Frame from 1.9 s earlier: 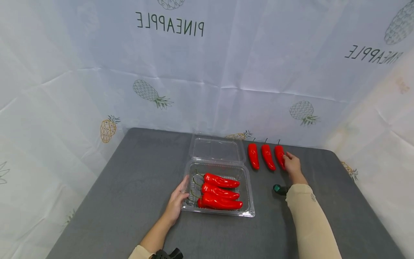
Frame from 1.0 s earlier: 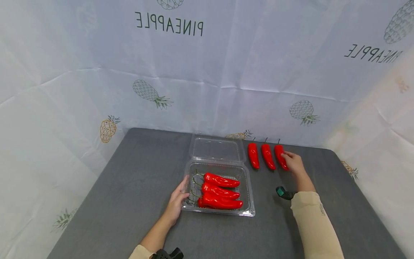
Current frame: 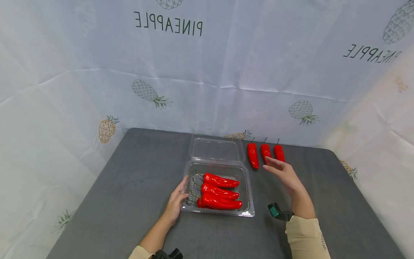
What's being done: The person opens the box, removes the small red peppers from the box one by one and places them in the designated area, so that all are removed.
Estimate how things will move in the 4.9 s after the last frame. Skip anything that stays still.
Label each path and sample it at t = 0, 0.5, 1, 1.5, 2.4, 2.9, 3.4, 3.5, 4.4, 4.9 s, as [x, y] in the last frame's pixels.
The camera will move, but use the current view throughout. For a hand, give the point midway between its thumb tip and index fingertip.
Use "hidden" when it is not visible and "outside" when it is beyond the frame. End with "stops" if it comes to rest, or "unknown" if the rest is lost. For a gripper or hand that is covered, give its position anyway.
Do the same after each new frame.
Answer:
small red pepper: [219, 202] [219, 202] [219, 202] [219, 202] [218, 202] [218, 194] [225, 186] [226, 186] [252, 174] [269, 164]
right hand: [267, 162] [255, 170] [234, 179] [219, 195] [217, 206] [218, 196] [225, 186] [227, 185] [255, 172] [275, 161]

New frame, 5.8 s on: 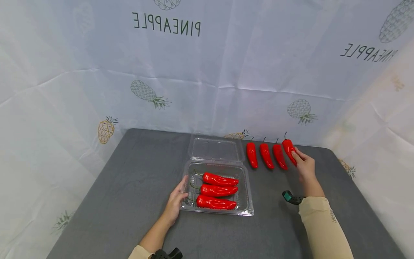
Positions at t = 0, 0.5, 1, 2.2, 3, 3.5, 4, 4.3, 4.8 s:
right hand: [297, 149] [299, 147] [302, 148] [298, 157] [301, 149] [299, 147] [286, 149] [277, 151] [270, 153]

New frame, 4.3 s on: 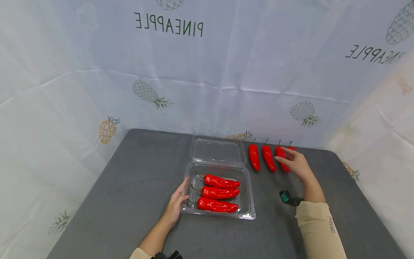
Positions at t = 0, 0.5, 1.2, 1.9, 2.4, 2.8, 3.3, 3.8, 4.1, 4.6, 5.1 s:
small red pepper: [217, 206] [217, 206] [217, 206] [217, 206] [217, 206] [217, 206] [215, 206] [214, 206] [214, 207] [214, 206] [220, 195]
right hand: [280, 153] [273, 155] [261, 165] [236, 180] [216, 197] [210, 206] [212, 205] [212, 209] [210, 208] [208, 205] [219, 193]

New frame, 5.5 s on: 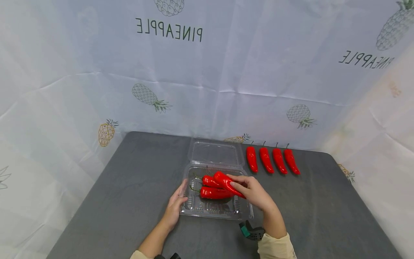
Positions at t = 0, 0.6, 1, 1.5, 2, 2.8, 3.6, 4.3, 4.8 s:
small red pepper: [229, 184] [249, 174] [264, 175] [271, 177] [270, 179] [266, 184] [267, 186] [269, 189] [269, 189]
right hand: [229, 183] [253, 171] [270, 171] [278, 175] [277, 179] [272, 182] [273, 184] [270, 174] [259, 171]

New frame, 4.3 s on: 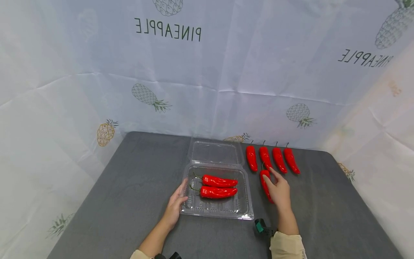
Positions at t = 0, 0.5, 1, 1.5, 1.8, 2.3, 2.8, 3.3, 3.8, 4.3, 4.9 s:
right hand: [270, 173] [259, 170] [251, 171] [234, 173] [221, 179] [208, 192] [209, 196] [213, 199] [213, 202] [211, 200] [213, 188]

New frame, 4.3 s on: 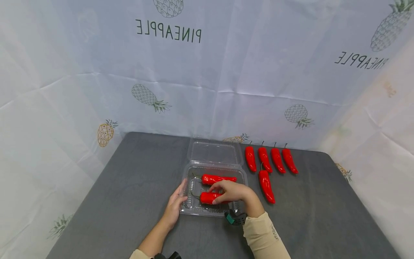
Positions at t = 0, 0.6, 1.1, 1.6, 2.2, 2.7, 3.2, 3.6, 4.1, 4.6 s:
small red pepper: [216, 199] [218, 189] [225, 183] [240, 183] [259, 184] [273, 185] [281, 184] [282, 186] [280, 187] [279, 187]
right hand: [211, 200] [212, 187] [222, 182] [237, 180] [260, 180] [275, 180] [285, 180] [289, 183] [286, 185] [284, 185]

